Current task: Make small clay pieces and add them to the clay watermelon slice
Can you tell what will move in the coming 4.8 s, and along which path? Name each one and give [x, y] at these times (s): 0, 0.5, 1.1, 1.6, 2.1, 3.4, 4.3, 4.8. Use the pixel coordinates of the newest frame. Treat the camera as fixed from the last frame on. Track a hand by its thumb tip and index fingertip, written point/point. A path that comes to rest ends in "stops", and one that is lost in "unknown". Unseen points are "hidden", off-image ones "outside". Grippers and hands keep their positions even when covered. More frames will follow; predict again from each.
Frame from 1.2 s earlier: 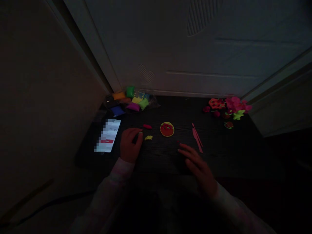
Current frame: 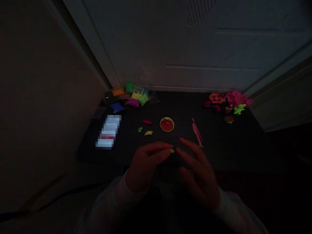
tiny green clay piece: [172, 151] [170, 148] [174, 146] [181, 156] hidden [180, 153] [181, 152] [182, 151]
small red clay piece: hidden hidden [184, 144] [188, 157] [187, 156] [185, 154] [185, 151] [185, 151]
left hand: [170, 151]/[172, 147] [169, 149]/[169, 145] [171, 147]/[174, 142] [179, 156]/[184, 154] [181, 158]/[186, 156] [178, 155]/[172, 143] [182, 156]/[174, 142] [180, 155]/[174, 141]
right hand: [182, 171]/[177, 151] [181, 142]/[182, 135] [186, 148]/[183, 145] [190, 166]/[185, 158] [189, 164]/[183, 157] [185, 161]/[181, 155] [186, 158]/[182, 153] [185, 157]/[182, 152]

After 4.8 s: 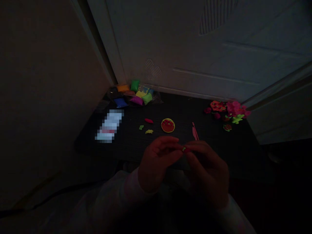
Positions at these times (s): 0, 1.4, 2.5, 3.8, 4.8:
tiny green clay piece: [184, 149] [180, 146] [176, 125] stops
small red clay piece: [187, 150] [183, 147] [178, 126] stops
left hand: [182, 153]/[176, 139] [179, 149]/[174, 138] [167, 135]/[168, 113] [168, 133]/[168, 115] [150, 112]/[151, 112]
right hand: [186, 155]/[184, 150] [183, 153]/[180, 148] [177, 126]/[176, 126] stops

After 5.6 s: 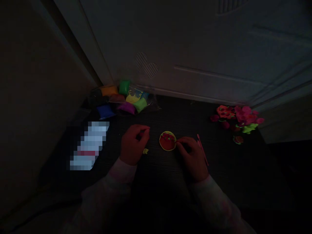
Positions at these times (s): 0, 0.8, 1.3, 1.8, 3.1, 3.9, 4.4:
small red clay piece: [179, 143] [165, 139] stops
left hand: [148, 130]/[149, 129] [153, 137]/[155, 135] [155, 140]/[157, 139] [156, 141]/[158, 140] stops
right hand: [178, 144]/[176, 142] [166, 143]/[164, 140] stops

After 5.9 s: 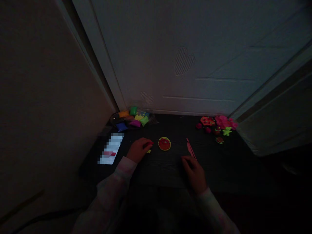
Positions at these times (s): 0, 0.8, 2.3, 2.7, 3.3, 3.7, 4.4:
oblong red clay lump: [149, 144] [163, 163] [162, 163] [163, 166] [149, 138] [148, 134] [148, 135]
small red clay piece: hidden hidden hidden [169, 165] [170, 162] [169, 159] hidden
left hand: [152, 146]/[153, 144] [162, 166]/[164, 165] [163, 165]/[162, 163] [165, 167]/[164, 166] [150, 139]/[151, 138] [151, 135]/[151, 135] [144, 150]/[145, 148]
right hand: [183, 161]/[181, 159] [164, 166]/[163, 164] [166, 167]/[166, 166] [168, 165]/[168, 165] [175, 158]/[171, 158] [170, 161]/[168, 161] [170, 167]/[167, 165]

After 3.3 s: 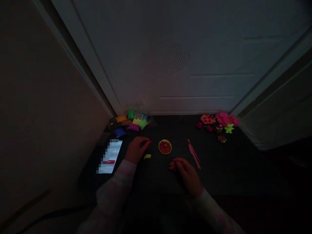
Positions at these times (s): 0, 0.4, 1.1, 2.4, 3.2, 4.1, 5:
left hand: [150, 143]/[150, 142] [150, 139]/[151, 138] [143, 156]/[145, 154] [143, 155]/[145, 154] [143, 154]/[144, 153] [148, 157]/[149, 156] [147, 157]/[149, 156]
right hand: [176, 163]/[173, 162] [172, 166]/[169, 165] [172, 172]/[169, 170] [169, 187]/[167, 169] [169, 183]/[167, 167] [168, 181]/[166, 165] [169, 178]/[167, 163]

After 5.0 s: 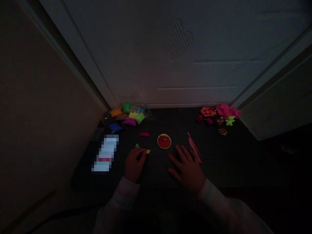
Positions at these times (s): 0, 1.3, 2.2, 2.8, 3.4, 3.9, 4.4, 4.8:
right hand: [169, 172]/[167, 158] [170, 171]/[168, 156] [174, 165]/[171, 154] [175, 162]/[175, 162] [173, 180]/[169, 163] [176, 177]/[172, 160] stops

